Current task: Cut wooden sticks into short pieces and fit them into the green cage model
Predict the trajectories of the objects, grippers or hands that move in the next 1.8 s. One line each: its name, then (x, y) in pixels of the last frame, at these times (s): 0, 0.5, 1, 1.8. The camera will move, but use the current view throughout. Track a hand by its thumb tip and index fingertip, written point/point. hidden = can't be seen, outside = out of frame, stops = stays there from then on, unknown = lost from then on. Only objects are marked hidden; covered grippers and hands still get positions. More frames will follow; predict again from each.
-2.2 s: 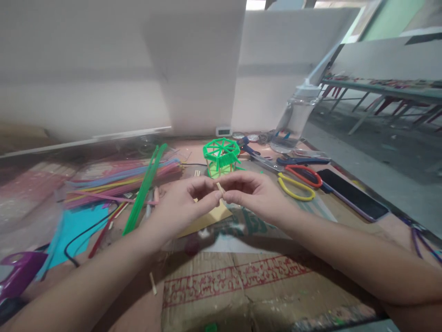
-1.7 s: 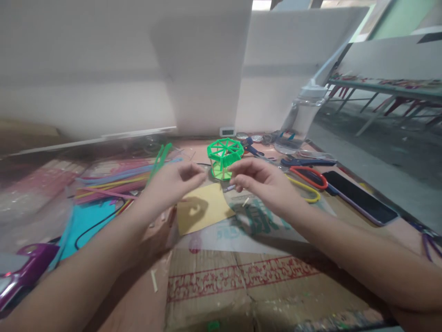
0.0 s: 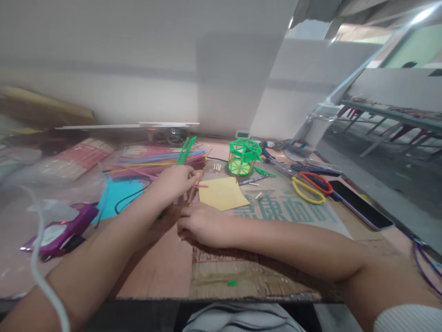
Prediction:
short wooden stick piece: hidden hidden (244, 174) (236, 168)
short wooden stick piece: hidden (232, 176) (256, 170) hidden
left hand: (199, 176)/(194, 181) (218, 177)/(217, 181) (244, 169)/(243, 175) (240, 170)/(238, 171)
right hand: (178, 239)/(181, 233) (225, 185)/(221, 179) (251, 172)/(246, 172) (253, 184)/(247, 184)

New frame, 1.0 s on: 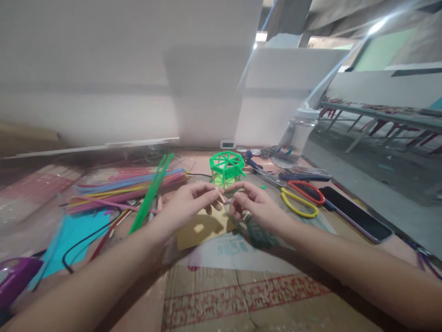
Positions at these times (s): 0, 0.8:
short wooden stick piece: (222, 196) (212, 192)
right hand: (231, 194)/(227, 193) (237, 204)/(231, 203)

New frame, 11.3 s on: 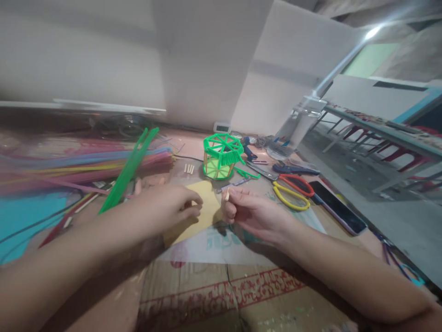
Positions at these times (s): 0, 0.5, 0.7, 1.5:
left hand: (199, 213)/(198, 217) (220, 202)/(213, 213) (222, 212)/(217, 218) (184, 168)/(175, 175)
right hand: (225, 193)/(226, 203) (223, 198)/(221, 201) (221, 200)/(220, 204) (245, 190)/(239, 192)

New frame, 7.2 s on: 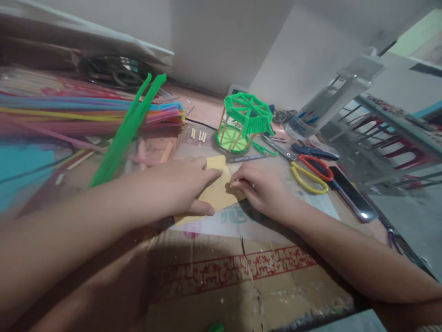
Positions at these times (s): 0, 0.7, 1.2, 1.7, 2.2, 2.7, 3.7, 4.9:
short wooden stick piece: (234, 184) (253, 186) (248, 185) (236, 184) (235, 182) (235, 181) (263, 177) (198, 133)
right hand: (236, 181)/(234, 188) (254, 175)/(246, 181) (251, 168)/(246, 181) (227, 191)/(232, 194) (230, 191)/(231, 198) (230, 189)/(231, 196) (264, 166)/(255, 183) (256, 156)/(245, 169)

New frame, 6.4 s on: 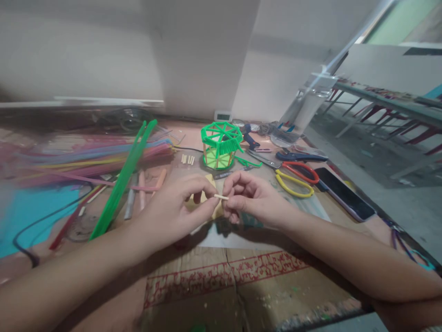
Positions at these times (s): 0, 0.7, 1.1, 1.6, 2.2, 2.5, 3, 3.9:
yellow sandpaper sheet: (202, 196) (202, 196) (202, 196) (194, 202) (197, 203) (196, 201) stops
left hand: (216, 199)/(216, 207) (222, 208)/(228, 216) (222, 205)/(224, 215) (203, 223)/(207, 203) (204, 228)/(209, 201) (199, 213)/(198, 202) (187, 167)/(187, 153) (183, 165)/(184, 155)
right hand: (225, 202)/(227, 195) (226, 190)/(221, 197) (224, 190)/(220, 198) (211, 207)/(211, 213) (221, 191)/(215, 195) (221, 199)/(214, 192) (220, 200)/(211, 189) (226, 201)/(213, 191)

